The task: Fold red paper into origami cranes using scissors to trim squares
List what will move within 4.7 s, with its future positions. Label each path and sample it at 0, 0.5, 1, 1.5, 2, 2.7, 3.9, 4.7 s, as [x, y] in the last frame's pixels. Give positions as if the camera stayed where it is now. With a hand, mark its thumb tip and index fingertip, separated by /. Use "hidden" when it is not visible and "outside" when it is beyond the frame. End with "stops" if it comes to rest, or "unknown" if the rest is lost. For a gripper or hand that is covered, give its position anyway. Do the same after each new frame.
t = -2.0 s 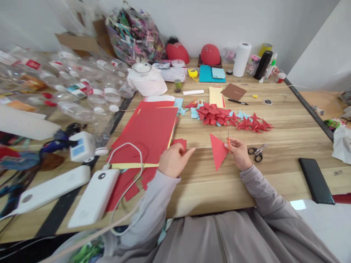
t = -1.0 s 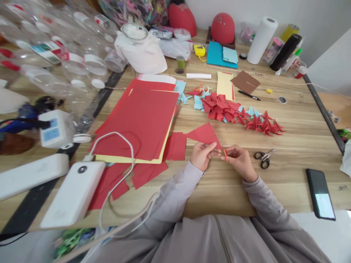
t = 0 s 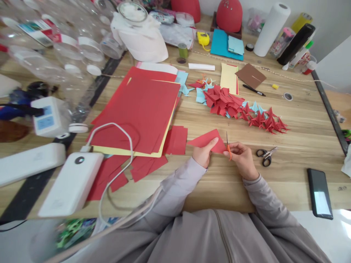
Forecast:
red paper square: [211, 140] [201, 136] [205, 138] [211, 137] [202, 133] [206, 135] [208, 137] [204, 135]
left hand: [219, 137]/[216, 136] [208, 131]/[206, 131] [213, 136]/[206, 132] [223, 143]/[217, 139] [216, 139]/[210, 137] [219, 142]/[212, 138] [220, 143]/[215, 139] [218, 140]/[212, 138]

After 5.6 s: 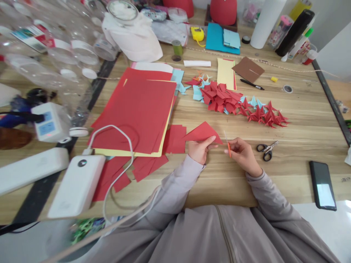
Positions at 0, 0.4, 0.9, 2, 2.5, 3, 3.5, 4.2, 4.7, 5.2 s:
red paper square: [203, 133] [212, 136] [211, 136] [214, 138] [213, 137] [215, 139] [215, 139] [217, 142] stops
orange-handled scissors: [229, 147] [230, 145] [230, 145] [230, 153] [230, 153] [231, 154] [231, 153] stops
left hand: [217, 137]/[211, 135] [223, 141]/[219, 138] [215, 136]/[212, 133] [217, 136]/[214, 135] [217, 136]/[213, 135] [219, 138]/[215, 136] stops

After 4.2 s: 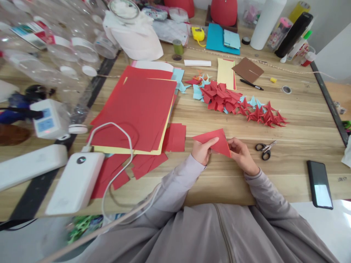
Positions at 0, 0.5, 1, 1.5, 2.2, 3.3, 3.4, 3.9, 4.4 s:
red paper square: [217, 140] [217, 140] [217, 140] [219, 142] [219, 142] [220, 144] [220, 144] [213, 136] [212, 134]
orange-handled scissors: [229, 150] [229, 149] [230, 149] [230, 150] [230, 149] [229, 146] [230, 146] [235, 140] [236, 139]
right hand: [224, 152]/[226, 148] [224, 151]/[226, 149] [223, 151]/[226, 149] [224, 152]/[227, 148] [224, 149]/[227, 147] [226, 150]/[227, 147] [225, 150]/[227, 146] [230, 143]/[231, 139] [231, 142]/[236, 139]

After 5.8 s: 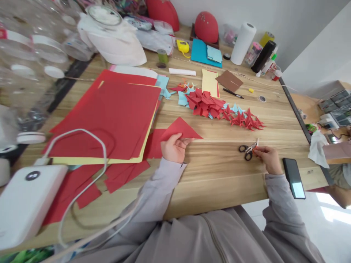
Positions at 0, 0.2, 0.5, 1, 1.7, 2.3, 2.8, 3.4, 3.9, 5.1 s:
red paper square: [180, 129] [184, 131] [201, 137] [203, 137] [209, 147] [208, 144] [209, 146] [213, 143] [207, 138] [210, 140]
left hand: [182, 134]/[180, 137] [184, 135]/[182, 138] [201, 138]/[198, 137] [196, 130]/[201, 132] [203, 144]/[208, 137] [206, 144]/[202, 129] [203, 137]/[203, 139] [205, 143]/[207, 139] [197, 139]/[200, 132] [207, 145]/[207, 142]

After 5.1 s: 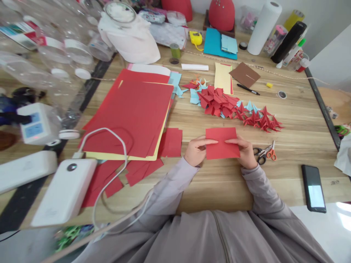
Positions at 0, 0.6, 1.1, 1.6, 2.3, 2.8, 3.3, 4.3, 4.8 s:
left hand: [218, 148]/[218, 145] [218, 144]/[218, 143] [220, 149]/[219, 144] [219, 146]/[219, 146] [218, 141]/[213, 142] [216, 140]/[207, 138] [222, 146]/[213, 138] [222, 147]/[217, 143] [211, 136]/[213, 142]
right hand: [226, 151]/[225, 143] [226, 146]/[224, 145] [223, 151]/[223, 144] [224, 149]/[223, 144] [226, 143]/[230, 145] [227, 142]/[231, 137] [228, 141]/[230, 142] [219, 148]/[221, 145] [220, 147]/[221, 145]

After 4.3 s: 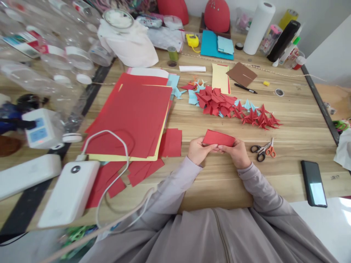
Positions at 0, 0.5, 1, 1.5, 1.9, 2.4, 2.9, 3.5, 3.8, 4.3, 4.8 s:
red paper square: [219, 139] [220, 138] [218, 138] [216, 140] [214, 135] [214, 140] [220, 141] [220, 144] [219, 148] stops
left hand: [221, 145]/[216, 142] [209, 134]/[212, 140] [211, 135]/[210, 143] [203, 133]/[207, 143] [206, 133]/[206, 140] [212, 139]/[210, 139] [214, 145]/[217, 141] [218, 146]/[215, 150] [220, 149]/[216, 147] [219, 145]/[217, 144] [218, 145]/[216, 145]
right hand: [218, 146]/[220, 143] [219, 145]/[220, 143] [216, 147]/[217, 145] [213, 151]/[215, 152] [216, 146]/[215, 149] [224, 142]/[223, 137] [221, 147]/[220, 143] [222, 145]/[225, 139] [220, 145]/[220, 145] stops

